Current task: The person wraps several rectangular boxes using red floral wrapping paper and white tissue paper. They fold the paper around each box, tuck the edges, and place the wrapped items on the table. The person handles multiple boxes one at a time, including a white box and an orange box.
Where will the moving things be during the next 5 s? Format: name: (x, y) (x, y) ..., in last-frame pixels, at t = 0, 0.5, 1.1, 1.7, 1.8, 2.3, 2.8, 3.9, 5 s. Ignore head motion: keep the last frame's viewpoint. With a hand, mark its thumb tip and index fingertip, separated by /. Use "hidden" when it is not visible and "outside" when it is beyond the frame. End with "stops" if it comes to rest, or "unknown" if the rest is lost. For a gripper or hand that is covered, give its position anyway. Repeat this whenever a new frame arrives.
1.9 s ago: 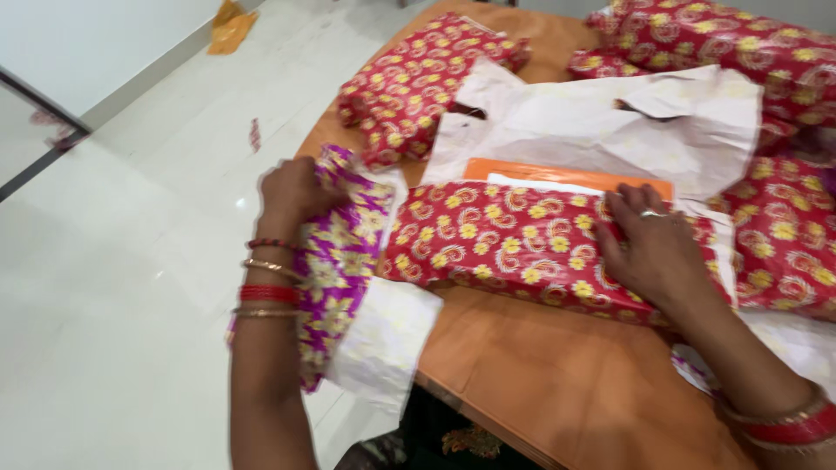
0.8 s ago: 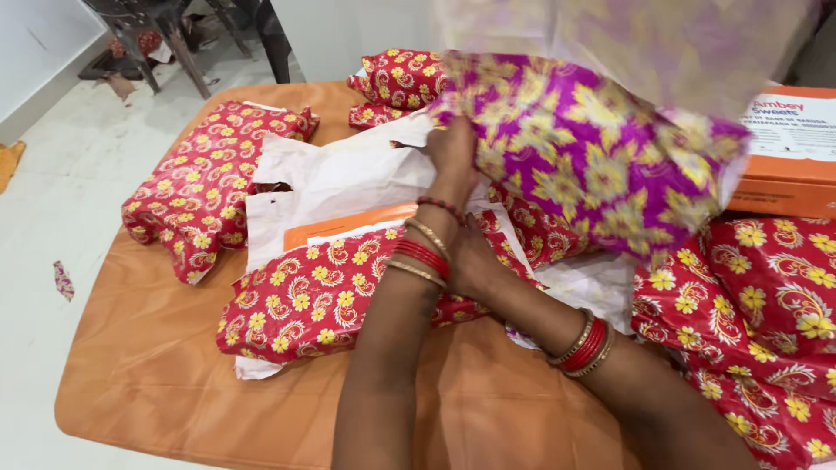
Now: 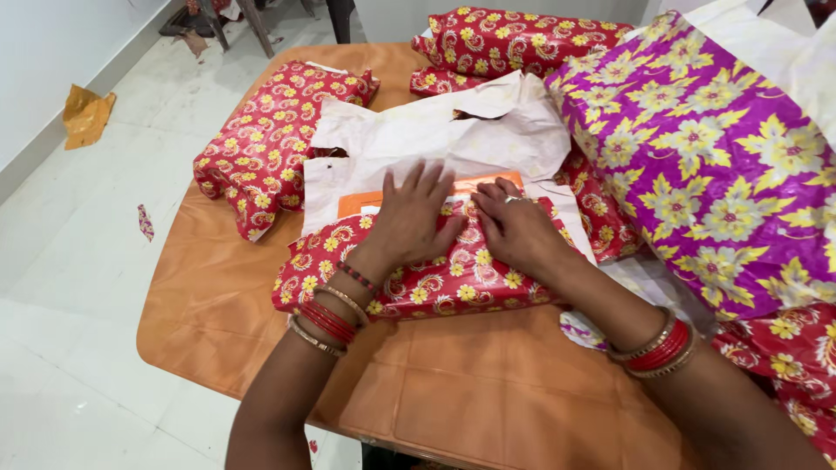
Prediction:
red floral wrapping paper: (425, 242) (428, 242) (432, 234) (435, 229) (430, 229) (431, 242) (437, 254) (418, 265) (413, 272)
orange box with white label: (431, 201) (431, 202) (434, 198) (430, 196) (428, 196) (427, 209) (432, 220) (419, 228) hidden
left hand: (467, 212)/(450, 160) (447, 205)/(438, 188) (446, 197)/(434, 194) (444, 199)/(430, 195) (444, 199)/(430, 196) (445, 211)/(428, 207) (434, 191)/(426, 186) (374, 139)/(393, 121) (470, 348)/(477, 271)
right hand: (480, 215)/(475, 194) (482, 223)/(476, 201) (490, 242)/(479, 223) (473, 310)/(461, 245) (468, 313)/(459, 246) (467, 330)/(457, 251) (461, 298)/(463, 259) (456, 271)/(458, 236) (478, 285)/(473, 236)

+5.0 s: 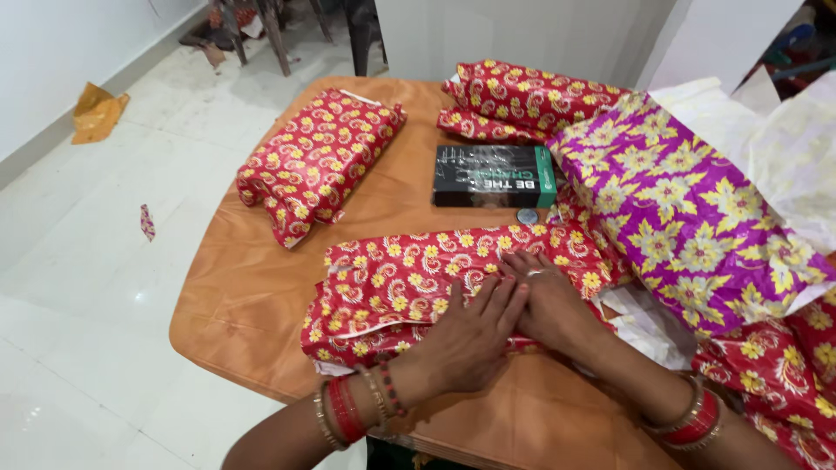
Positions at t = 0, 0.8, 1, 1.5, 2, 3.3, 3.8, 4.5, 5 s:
red floral wrapping paper: (451, 287) (452, 293) (457, 293) (458, 291) (458, 288) (510, 260) (503, 273) (471, 206) (446, 216)
left hand: (506, 359)/(517, 288) (509, 352)/(517, 308) (509, 352)/(516, 308) (514, 348)/(517, 306) (550, 347)/(557, 298) (484, 328)/(444, 236) (478, 334)/(477, 280) (406, 166)/(412, 153) (369, 141)/(389, 135)
right hand: (507, 304)/(504, 258) (544, 272)/(587, 228) (544, 268)/(587, 243) (547, 264)/(571, 289) (553, 255)/(549, 255) (591, 244)/(580, 223) (601, 228)/(587, 225) (529, 165)/(571, 90) (437, 193)/(455, 125)

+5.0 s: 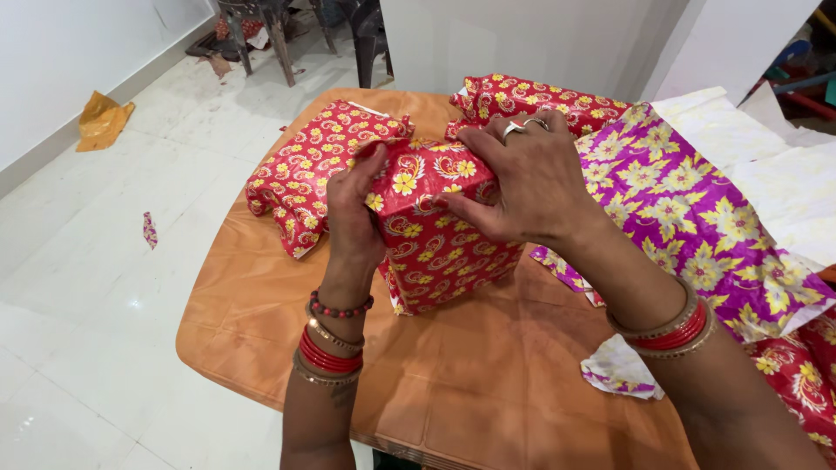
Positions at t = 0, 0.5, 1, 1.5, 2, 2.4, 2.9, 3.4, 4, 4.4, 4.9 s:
red floral wrapping paper: (451, 228) (447, 235) (447, 242) (446, 231) (453, 216) (459, 231) (460, 238) (433, 220) (307, 295) (320, 290) (284, 299)
left hand: (375, 152)/(394, 147) (383, 160)/(392, 152) (464, 174)/(437, 130) (459, 135)/(435, 153) (377, 183)/(363, 162) (404, 250)/(382, 261) (406, 304)/(418, 280) (363, 267)/(365, 250) (250, 246)/(223, 235) (248, 241)/(213, 227) (498, 215)/(493, 169)
right hand: (442, 205)/(460, 138) (433, 209)/(465, 142) (440, 179)/(464, 131) (459, 160)/(441, 106) (468, 200)/(455, 126) (472, 226)/(465, 149) (478, 235)/(467, 157) (471, 183)/(490, 146) (367, 262)/(400, 241) (400, 271)/(410, 246) (500, 306)/(505, 301)

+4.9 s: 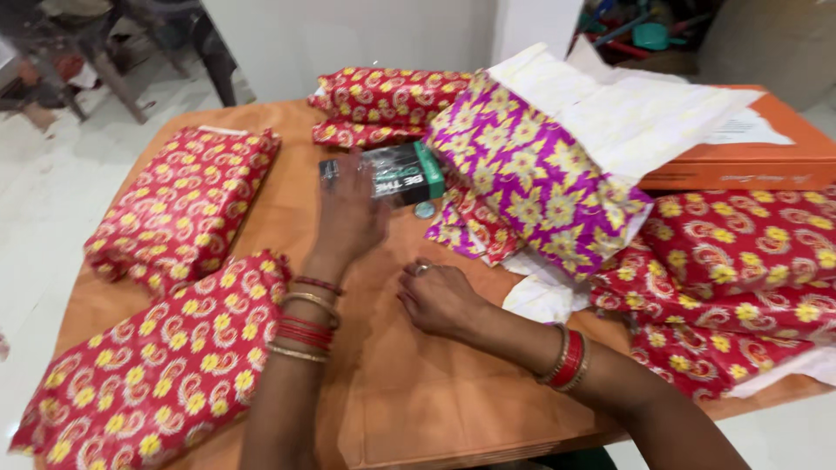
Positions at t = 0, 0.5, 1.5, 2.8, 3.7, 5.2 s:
purple floral wrapping paper with white back: (575, 150) (577, 129) (541, 161) (515, 161) (405, 251) (420, 284)
black and green box: (388, 176) (388, 176) (361, 172) (396, 195) (192, 140) (417, 233)
left hand: (378, 209)/(359, 166) (439, 231)/(431, 204) (339, 195)/(321, 198) (401, 229)/(351, 187) (243, 183)/(119, 166) (375, 283)/(382, 203)
right hand: (403, 296)/(407, 289) (524, 160)/(551, 108) (438, 260)/(431, 215) (454, 233)/(449, 209) (449, 372)/(403, 364) (462, 212)/(454, 199)

